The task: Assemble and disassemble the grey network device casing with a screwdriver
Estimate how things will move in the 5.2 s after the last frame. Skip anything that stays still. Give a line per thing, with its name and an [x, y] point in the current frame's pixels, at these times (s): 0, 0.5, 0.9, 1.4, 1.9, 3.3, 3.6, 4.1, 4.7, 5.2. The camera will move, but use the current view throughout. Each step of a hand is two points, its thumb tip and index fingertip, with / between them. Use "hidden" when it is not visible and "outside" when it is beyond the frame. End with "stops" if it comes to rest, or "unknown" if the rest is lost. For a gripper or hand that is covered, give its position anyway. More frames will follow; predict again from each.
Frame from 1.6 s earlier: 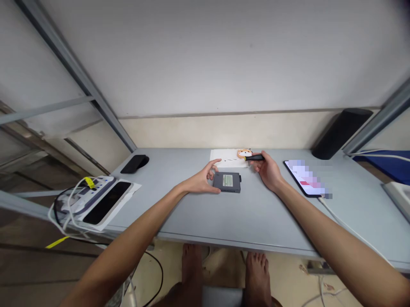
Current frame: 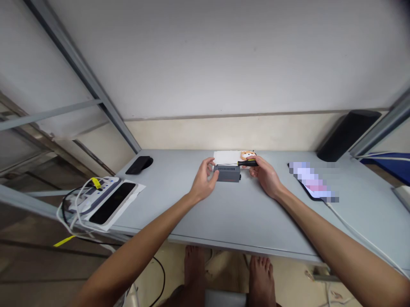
black and yellow screwdriver: [243, 163] [243, 163] [243, 163] [244, 163] [248, 161] [247, 160] [262, 159] [262, 162] [262, 162] [267, 161]
left hand: [216, 171]/[214, 160] [217, 172]/[215, 162] [218, 174]/[217, 166] [214, 172]/[217, 167] [214, 172]/[217, 166] [222, 180]/[219, 172] [214, 175]/[215, 165] [222, 176]/[228, 165] [227, 174]/[236, 167] [226, 173]/[235, 167]

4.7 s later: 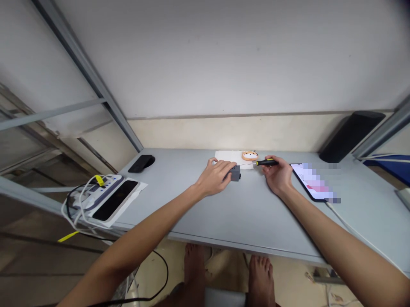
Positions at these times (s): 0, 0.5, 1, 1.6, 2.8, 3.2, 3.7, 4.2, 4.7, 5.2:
black and yellow screwdriver: [263, 163] [269, 161] [272, 161] [265, 164] [254, 178] [265, 175] [263, 173] [265, 171] [265, 169] [265, 167]
left hand: [228, 173]/[237, 167] [227, 173]/[236, 167] [216, 173]/[219, 160] [218, 171]/[220, 165] [218, 169]/[223, 171] [233, 182]/[239, 184] [241, 194]/[241, 188] [230, 168]/[233, 169] [225, 162]/[226, 164] [230, 176]/[226, 166]
right hand: [270, 156]/[269, 158] [275, 157]/[277, 159] [277, 159]/[276, 160] [275, 161]/[272, 163] [262, 162]/[256, 174] [274, 161]/[267, 170] [271, 160]/[265, 168] [276, 159]/[270, 164] stops

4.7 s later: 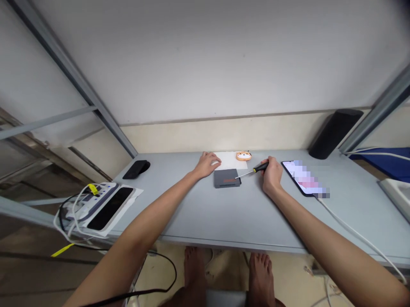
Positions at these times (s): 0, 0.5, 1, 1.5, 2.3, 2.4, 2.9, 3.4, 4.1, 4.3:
black and yellow screwdriver: [258, 168] [258, 166] [252, 168] [240, 170] [238, 178] [238, 178] [239, 176] [242, 170] [245, 167] [246, 166]
grey network device: [227, 178] [227, 178] [216, 185] [208, 186] [208, 187] [208, 187] [208, 187] [210, 191] [208, 188] [208, 188]
left hand: [220, 164]/[221, 165] [225, 177]/[221, 167] [211, 176]/[216, 170] [209, 174]/[213, 175] [208, 174]/[213, 177] [208, 173]/[213, 177] [210, 176]/[214, 176] [217, 183]/[220, 181] [215, 158]/[217, 160] [216, 160]/[217, 163]
right hand: [267, 159]/[262, 163] [267, 158]/[263, 162] [259, 154]/[255, 163] [244, 156]/[244, 167] [239, 161]/[238, 173] [239, 161]/[238, 173] [241, 158]/[239, 172] [245, 154]/[244, 165] [251, 153]/[249, 162] [251, 153]/[248, 162]

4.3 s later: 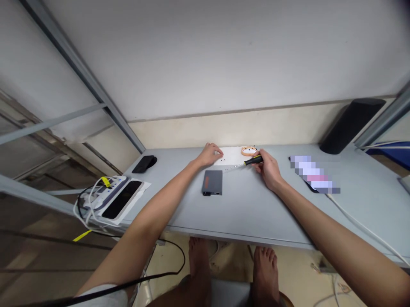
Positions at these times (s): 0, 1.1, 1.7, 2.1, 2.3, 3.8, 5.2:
black and yellow screwdriver: [251, 161] [251, 162] [253, 161] [257, 152] [256, 155] [247, 172] [251, 174]
grey network device: [213, 182] [213, 182] [213, 182] [212, 183] [214, 183] [233, 181] [230, 180]
left hand: [221, 156]/[222, 158] [217, 157]/[219, 160] [219, 155]/[222, 159] [209, 178]/[213, 174] [208, 186]/[211, 176] [236, 193]/[236, 172] [229, 188]/[233, 172]
right hand: [256, 148]/[254, 157] [257, 149]/[254, 157] [258, 148]/[254, 157] [268, 142]/[260, 150] [262, 143]/[258, 154] [244, 162]/[244, 173] [245, 166]/[250, 176]

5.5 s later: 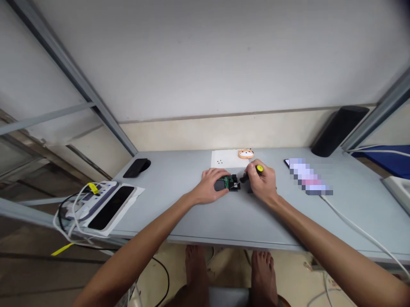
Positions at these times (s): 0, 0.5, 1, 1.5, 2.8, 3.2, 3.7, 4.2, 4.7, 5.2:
black and yellow screwdriver: [250, 174] [247, 176] [248, 172] [260, 169] [231, 164] [227, 163] [222, 154] [226, 155] [229, 154] [223, 153]
grey casing cover with orange logo: [250, 188] [264, 181] stops
left hand: [227, 190]/[231, 178] [224, 189]/[229, 184] [226, 185]/[223, 185] [230, 163]/[230, 166] [212, 172]/[219, 178] stops
right hand: [247, 164]/[250, 175] [242, 168]/[246, 179] [249, 161]/[248, 172] [266, 157]/[262, 168] [230, 152]/[233, 162] [224, 151]/[227, 159] [223, 146]/[220, 145] [228, 129]/[227, 144] [235, 127]/[230, 144] [227, 127]/[223, 143]

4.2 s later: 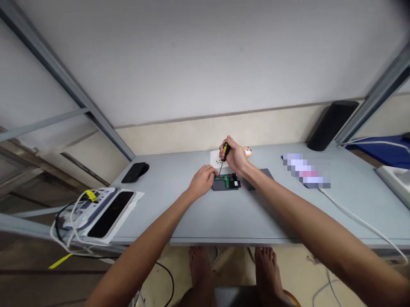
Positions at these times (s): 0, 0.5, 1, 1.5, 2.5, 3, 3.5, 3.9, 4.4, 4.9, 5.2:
right hand: [225, 128]/[225, 144] [231, 126]/[228, 143] [224, 126]/[221, 142] [228, 126]/[223, 143] [221, 133]/[226, 143] [227, 129]/[226, 145] [223, 130]/[221, 146] [224, 134]/[220, 145] [235, 134]/[232, 149] [232, 131]/[224, 145] [218, 132]/[221, 145]

